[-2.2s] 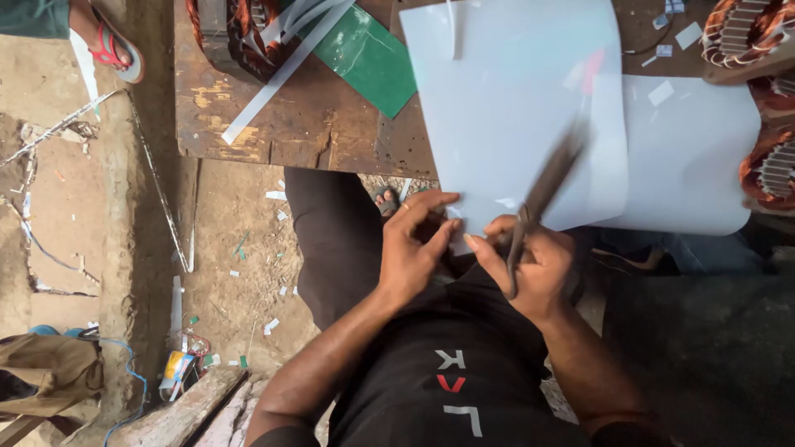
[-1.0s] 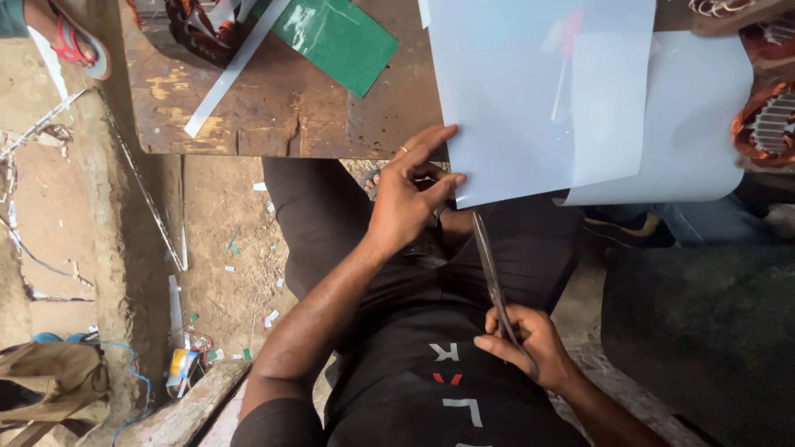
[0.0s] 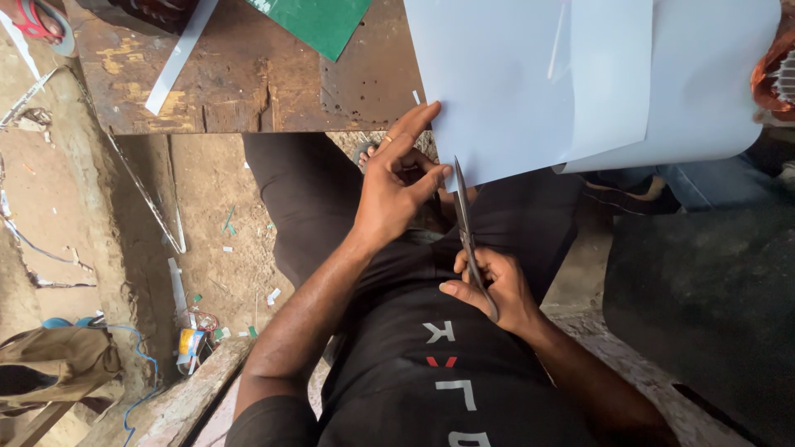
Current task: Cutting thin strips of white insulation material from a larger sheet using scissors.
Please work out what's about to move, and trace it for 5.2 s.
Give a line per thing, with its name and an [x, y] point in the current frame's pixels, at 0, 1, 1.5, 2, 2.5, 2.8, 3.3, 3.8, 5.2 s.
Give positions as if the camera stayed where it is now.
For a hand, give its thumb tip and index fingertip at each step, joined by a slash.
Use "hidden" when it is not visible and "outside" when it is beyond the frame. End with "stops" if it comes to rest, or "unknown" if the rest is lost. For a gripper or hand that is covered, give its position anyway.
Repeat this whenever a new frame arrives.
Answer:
large metal scissors: [467, 238] [465, 234] [466, 231] [464, 235] [464, 231] [466, 227] [470, 228] [471, 219] [473, 211]
large white insulation sheet: [537, 77] [532, 90] [533, 98] [533, 97] [529, 99] [530, 95] [536, 98] [539, 99] [556, 92]
left hand: [447, 175]/[437, 106] [448, 188]/[437, 120] [453, 202]/[444, 136] [450, 181]/[443, 122] [445, 182]/[434, 116] [451, 186]/[439, 116] [454, 162]/[448, 102] [452, 170]/[446, 101] [461, 170]/[458, 96]
right hand: [447, 288]/[459, 277] [445, 281]/[463, 278] [445, 278]/[463, 273] [441, 282]/[459, 276] [441, 273]/[460, 268] [442, 270]/[460, 267] [442, 273]/[462, 273] [441, 263]/[461, 265] [445, 260]/[460, 262]

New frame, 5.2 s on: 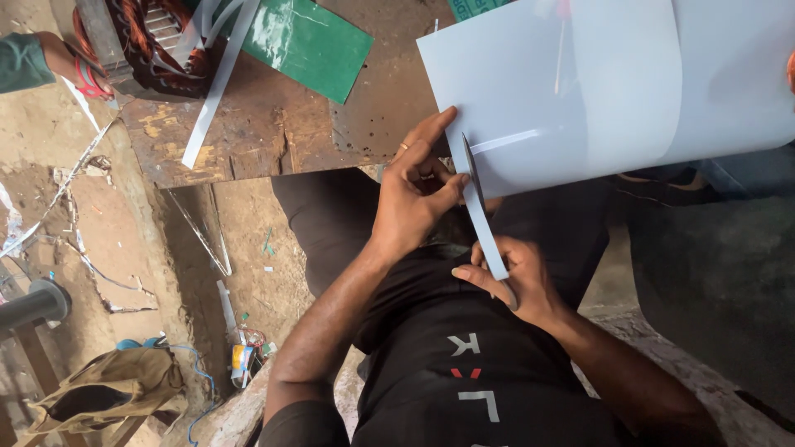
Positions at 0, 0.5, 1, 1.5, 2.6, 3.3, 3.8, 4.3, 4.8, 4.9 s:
large metal scissors: [486, 221] [485, 215] [484, 221] [484, 219] [470, 199] [443, 130] [486, 58] [490, 61] [460, 21] [451, 15]
large white insulation sheet: [559, 94] [559, 95] [558, 100] [558, 107] [558, 123] [523, 79] [506, 58] [506, 58] [524, 59] [526, 59]
thin white insulation strip: [479, 217] [477, 217] [476, 228] [473, 228] [468, 241] [437, 198] [339, 17] [246, 35] stops
left hand: [465, 185]/[453, 113] [468, 194]/[454, 120] [458, 170]/[441, 100] [457, 171]/[440, 103] [456, 191]/[431, 111] [420, 132]/[366, 12] outside [368, 128]/[362, 126] [455, 203]/[451, 182] [453, 199]/[452, 175]
right hand: [459, 273]/[476, 273] [460, 270]/[480, 267] [457, 277]/[477, 275] [456, 272]/[482, 277] [447, 261]/[469, 258] [414, 201]/[434, 188] [433, 121]/[441, 124] [437, 120]/[445, 118] [426, 100]/[434, 96] [419, 94]/[430, 91]

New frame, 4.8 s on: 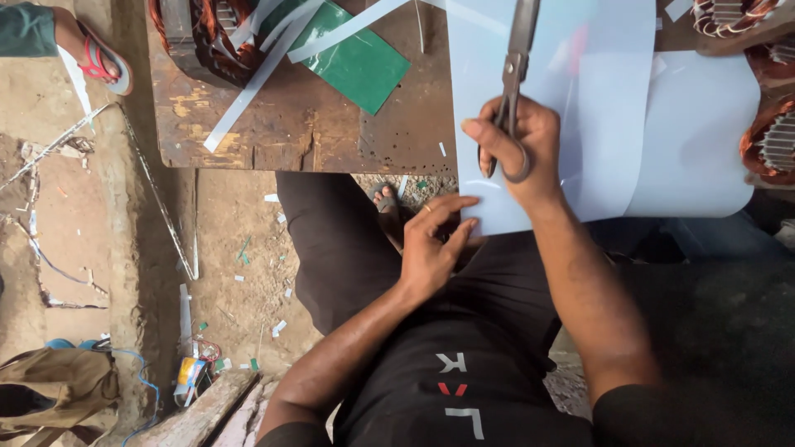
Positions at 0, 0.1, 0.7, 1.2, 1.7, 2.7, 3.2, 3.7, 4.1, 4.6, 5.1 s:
large metal scissors: [514, 68] [510, 62] [505, 301] [489, 272] [489, 273] [491, 269] [490, 270] [490, 273] stops
large white insulation sheet: [553, 109] [555, 109] [557, 130] [557, 131] [558, 131] [560, 135] [559, 143] [555, 146] [555, 148] [553, 156] [553, 142]
left hand: [475, 222]/[475, 203] [475, 218]/[477, 196] [476, 214]/[481, 187] [479, 215]/[484, 183] [481, 217]/[483, 182] [484, 226]/[484, 182] [487, 235]/[485, 181] [482, 225]/[481, 179] [481, 229]/[479, 182] [482, 227]/[478, 181] [480, 218]/[476, 170]
right hand: [472, 126]/[478, 125] [469, 120]/[477, 120] [489, 346]/[500, 346] [467, 317]/[478, 308] [468, 315]/[478, 306] [469, 307]/[483, 307] [469, 310]/[483, 306] [468, 311]/[481, 305] [465, 314]/[483, 314] [465, 313]/[478, 309] [463, 317]/[481, 318]

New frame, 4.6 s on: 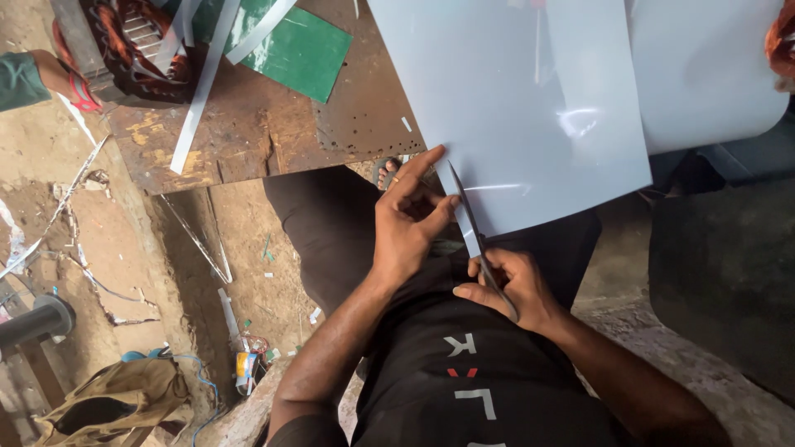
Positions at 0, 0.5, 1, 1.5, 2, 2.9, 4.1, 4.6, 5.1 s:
large metal scissors: [481, 245] [479, 249] [477, 235] [478, 244] [473, 229] [468, 230] [460, 207] [455, 193] [448, 186]
large white insulation sheet: [519, 106] [515, 89] [519, 88] [520, 83] [525, 87] [525, 83] [528, 110] [534, 114] [529, 107]
thin white insulation strip: hidden hidden [466, 223] [461, 228] [460, 219] [451, 229] stops
left hand: [455, 203]/[441, 153] [451, 195]/[435, 141] [451, 198]/[433, 138] [439, 174]/[426, 115] [446, 191]/[427, 127] [427, 162]/[408, 102] [433, 174]/[408, 104] [435, 185]/[407, 110] [430, 183]/[393, 97]
right hand: [460, 293]/[476, 285] [459, 297]/[480, 294] [456, 285]/[474, 278] [454, 288]/[475, 289] [450, 279]/[470, 275] [446, 282]/[468, 278] [439, 265]/[454, 254] [435, 262]/[455, 257] [426, 253]/[449, 245]

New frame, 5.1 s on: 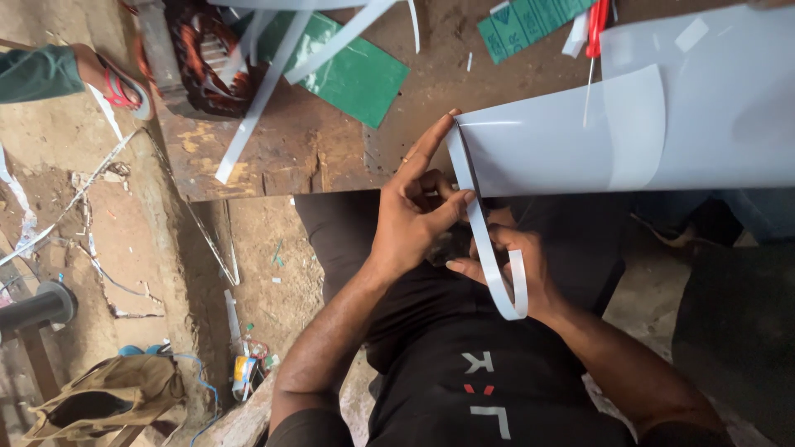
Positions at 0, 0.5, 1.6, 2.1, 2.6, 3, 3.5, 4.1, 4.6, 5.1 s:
large metal scissors: [482, 205] [434, 98] [507, 84] [475, 79] [524, 282] [509, 284] [504, 276] [505, 276] [504, 272] [504, 269]
large white insulation sheet: [568, 139] [523, 78] [549, 95] [538, 98] [553, 105] [558, 117] [559, 119] [560, 118] [561, 126] [560, 129]
thin white insulation strip: [484, 246] [436, 165] [350, 45] stops
left hand: [471, 199]/[447, 116] [412, 88]/outside [300, 28]/outside [458, 218]/[454, 208] [479, 210]/[480, 185] [486, 217]/[486, 182] [487, 218]/[486, 180] [487, 219]/[487, 178] [491, 231]/[488, 181] [494, 241]/[488, 181]
right hand: [454, 266]/[477, 262] [407, 176]/[433, 178] [451, 135]/[463, 136] [445, 141]/[454, 142] [500, 322]/[513, 324] [489, 327]/[500, 314] [484, 319]/[496, 309] [485, 318]/[498, 311] stops

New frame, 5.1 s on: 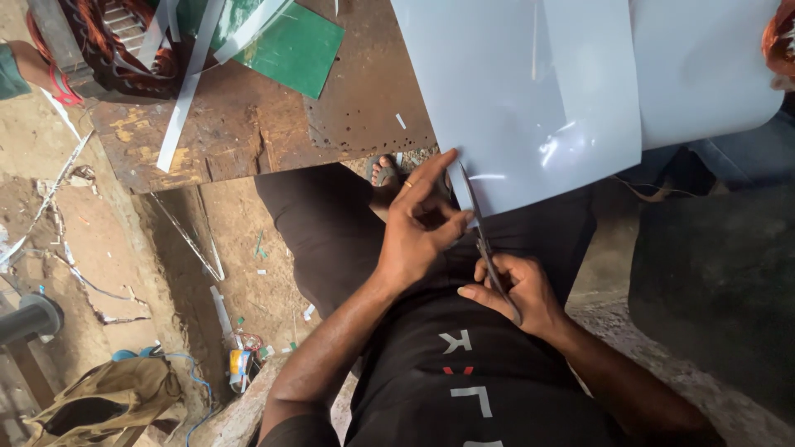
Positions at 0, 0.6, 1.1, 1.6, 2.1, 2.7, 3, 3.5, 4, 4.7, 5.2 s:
large metal scissors: [483, 246] [481, 252] [481, 255] [482, 256] [482, 250] [481, 250] [479, 242] [480, 248] [478, 238] [475, 229] [478, 236]
left hand: [466, 219]/[454, 156] [458, 195]/[443, 137] [458, 196]/[451, 143] [457, 198]/[446, 138] [461, 209]/[451, 148] [459, 200]/[445, 137] [459, 205]/[444, 141] [453, 192]/[438, 128] [457, 203]/[441, 134] [450, 193]/[433, 127] [441, 170]/[427, 109]
right hand: [466, 292]/[482, 285] [463, 302]/[481, 294] [460, 301]/[476, 293] [459, 299]/[478, 295] [459, 294]/[476, 286] [459, 298]/[478, 294] [458, 293]/[477, 290] [457, 302]/[474, 295] [454, 293]/[475, 288] [452, 283]/[467, 270] [450, 294]/[470, 289]

